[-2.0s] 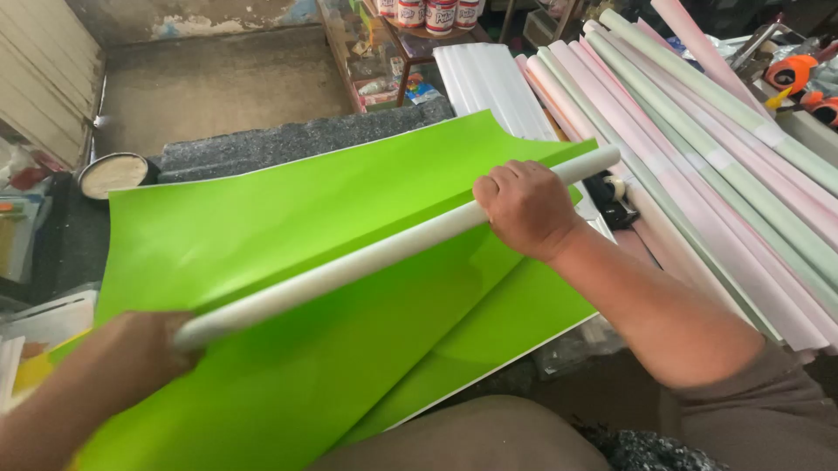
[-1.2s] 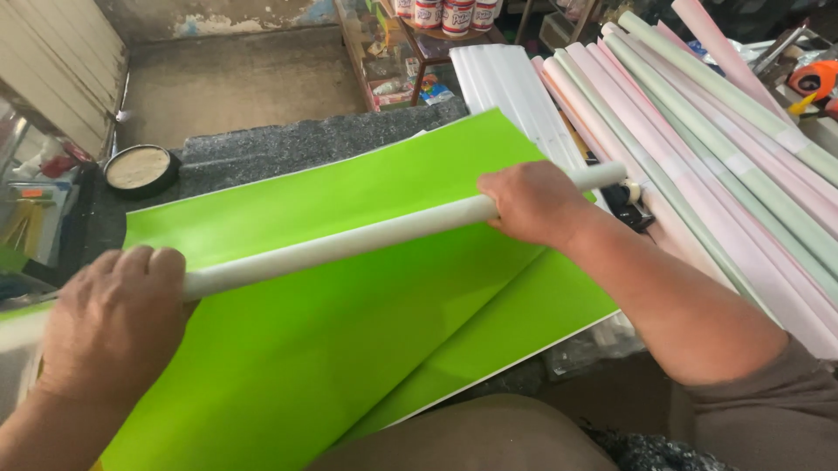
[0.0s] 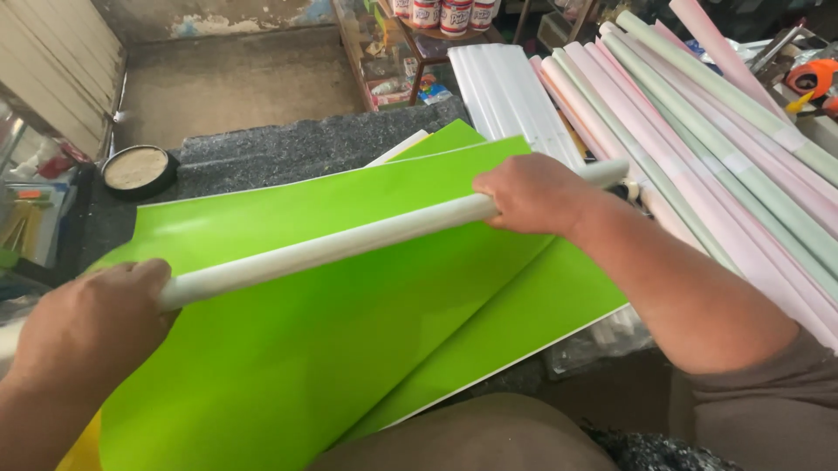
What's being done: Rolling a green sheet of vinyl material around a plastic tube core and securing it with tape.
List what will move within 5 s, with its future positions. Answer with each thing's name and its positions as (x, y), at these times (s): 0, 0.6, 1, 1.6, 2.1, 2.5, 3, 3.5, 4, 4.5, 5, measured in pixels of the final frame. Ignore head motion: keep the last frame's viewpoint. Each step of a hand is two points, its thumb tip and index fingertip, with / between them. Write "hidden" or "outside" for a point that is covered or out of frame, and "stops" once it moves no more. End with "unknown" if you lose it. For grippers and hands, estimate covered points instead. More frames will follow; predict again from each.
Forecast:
green vinyl sheet with white backing: (334, 246) (342, 242) (333, 242) (321, 254) (321, 254) (309, 256) (317, 258) (327, 261) (353, 276) (340, 262) (365, 262)
left hand: (155, 300)/(143, 298) (175, 322)/(165, 321) (153, 301)/(144, 301) (152, 326)/(141, 328) (155, 327)/(137, 323) (132, 304)/(118, 305) (171, 335)/(125, 326) (191, 328)/(158, 318) (267, 346)/(256, 337) (277, 307)/(255, 278) (351, 301)/(317, 289)
right hand: (496, 217)/(502, 205) (492, 182)/(503, 177) (495, 206)/(504, 194) (493, 208)/(499, 195) (478, 206)/(490, 191) (489, 223)/(496, 211) (478, 207)/(493, 192) (486, 209)/(495, 205) (438, 229)/(443, 226) (431, 231)/(442, 223) (438, 229)/(451, 219)

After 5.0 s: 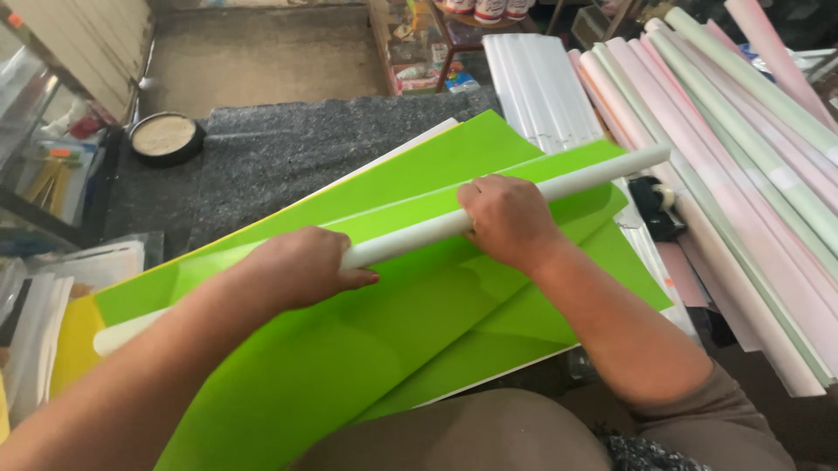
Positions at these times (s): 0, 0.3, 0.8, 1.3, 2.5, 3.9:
green vinyl sheet with white backing: (386, 246) (400, 232) (392, 242) (388, 235) (392, 226) (488, 174)
left hand: (371, 283)/(336, 269) (373, 265)/(342, 248) (381, 272)/(344, 261) (356, 262)/(338, 232) (346, 237)/(339, 231) (209, 232)/(224, 210)
right hand: (462, 218)/(477, 210) (465, 223)/(478, 208) (453, 224)/(463, 213) (456, 232)/(463, 217) (463, 215)/(468, 208) (504, 157)/(507, 162)

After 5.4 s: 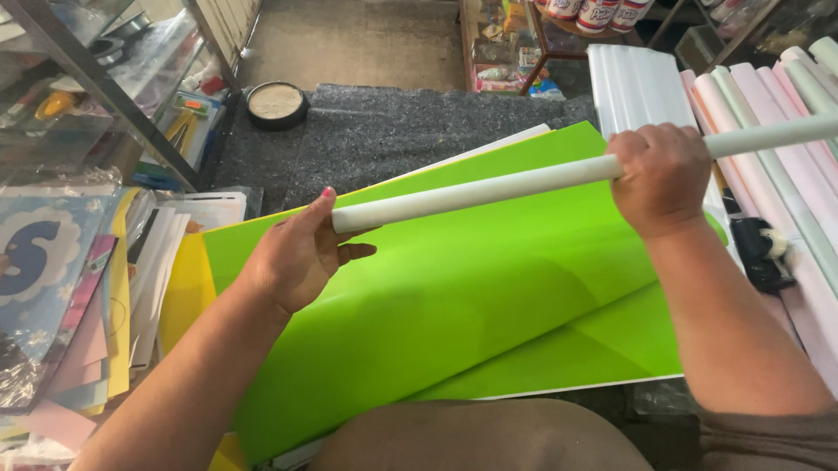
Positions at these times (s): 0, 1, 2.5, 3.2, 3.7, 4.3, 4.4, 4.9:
green vinyl sheet with white backing: (609, 166) (627, 153) (614, 159) (636, 157) (479, 207) (442, 138) (419, 102) (437, 89)
left hand: (320, 196)/(356, 208) (289, 194)/(372, 214) (341, 216)/(337, 209) (317, 186)/(322, 171) (375, 262)/(374, 232) (365, 212)/(365, 195) (411, 164)/(395, 161) (452, 67)/(447, 71)
right hand: (615, 132)/(622, 156) (655, 102)/(671, 144) (632, 119)/(637, 148) (595, 145)/(598, 156) (561, 169)/(571, 180) (773, 119)/outside (698, 140)/(760, 93) (516, 267)/(522, 259)

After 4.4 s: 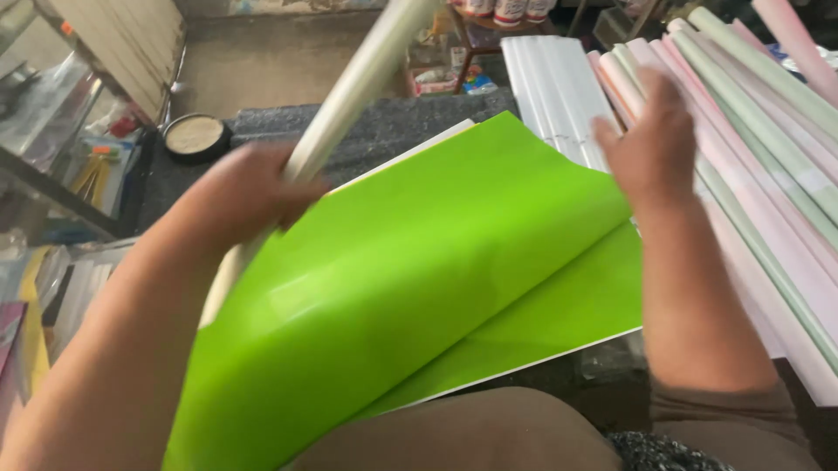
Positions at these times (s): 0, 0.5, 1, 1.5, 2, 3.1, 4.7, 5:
green vinyl sheet with white backing: (327, 128) (348, 112) (343, 126) (331, 134) (333, 133) (352, 131) (311, 111) (459, 164)
left hand: (331, 191)/(317, 190) (358, 89)/(355, 93) (360, 114)/(357, 118) (342, 118)/(341, 121) (340, 114)/(335, 116) (366, 112)/(353, 108) (432, 95)/(422, 59) (422, 169)/(439, 142)
right hand: (602, 124)/(643, 74) (449, 274)/(454, 266) (444, 275)/(448, 276) (444, 266)/(449, 266) (456, 240)/(438, 262) (462, 240)/(455, 253) (504, 222)/(512, 191) (665, 203)/(653, 144)

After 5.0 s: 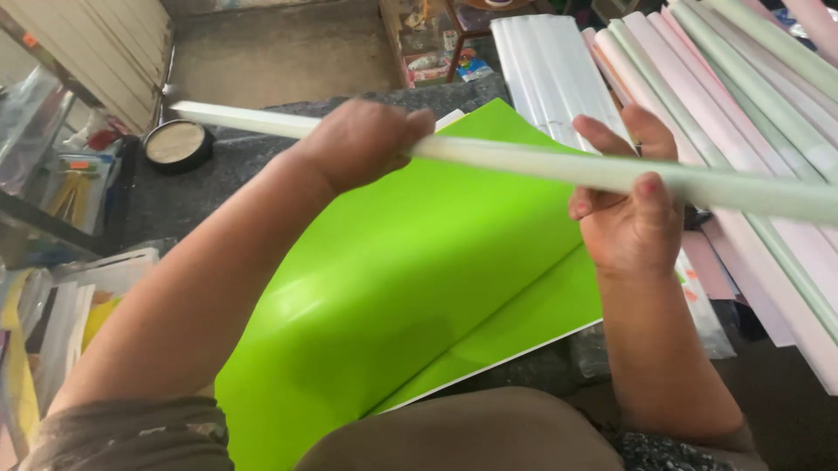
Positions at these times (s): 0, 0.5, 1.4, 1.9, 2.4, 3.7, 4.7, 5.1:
green vinyl sheet with white backing: (439, 148) (436, 195) (399, 148) (397, 153) (390, 163) (338, 150) (376, 226) (380, 204)
left hand: (403, 155)/(419, 126) (454, 218)/(456, 207) (410, 167)/(410, 166) (413, 161)/(405, 161) (407, 167)/(401, 170) (411, 144)/(395, 152) (436, 235)/(421, 235) (427, 212)/(423, 208)
right hand: (648, 178)/(636, 116) (511, 238)/(515, 223) (634, 234)/(653, 230) (652, 230)/(665, 236) (626, 240)/(651, 248) (618, 242)/(621, 237) (624, 247)/(632, 244) (648, 243)/(646, 240)

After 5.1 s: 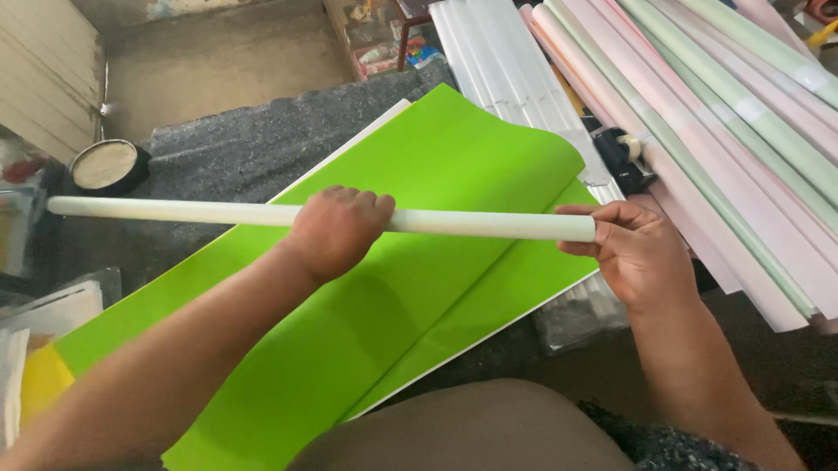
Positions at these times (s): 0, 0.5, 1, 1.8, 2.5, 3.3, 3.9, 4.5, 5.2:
green vinyl sheet with white backing: (327, 217) (336, 230) (346, 239) (319, 219) (297, 205) (298, 197) (350, 236) (337, 220) (366, 228)
left hand: (379, 219)/(374, 216) (404, 246)/(390, 216) (376, 266)/(378, 253) (395, 211)/(384, 211) (395, 202)/(384, 205) (317, 199)/(312, 201) (315, 277)/(310, 271) (340, 242)/(322, 241) (372, 247)/(360, 239)
right hand: (596, 227)/(594, 225) (586, 231)/(585, 229) (604, 256)/(608, 247) (615, 222)/(611, 217) (590, 214)/(582, 218) (501, 225)/(507, 211) (515, 185)/(520, 180) (653, 158)/(667, 141) (601, 174)/(601, 165)

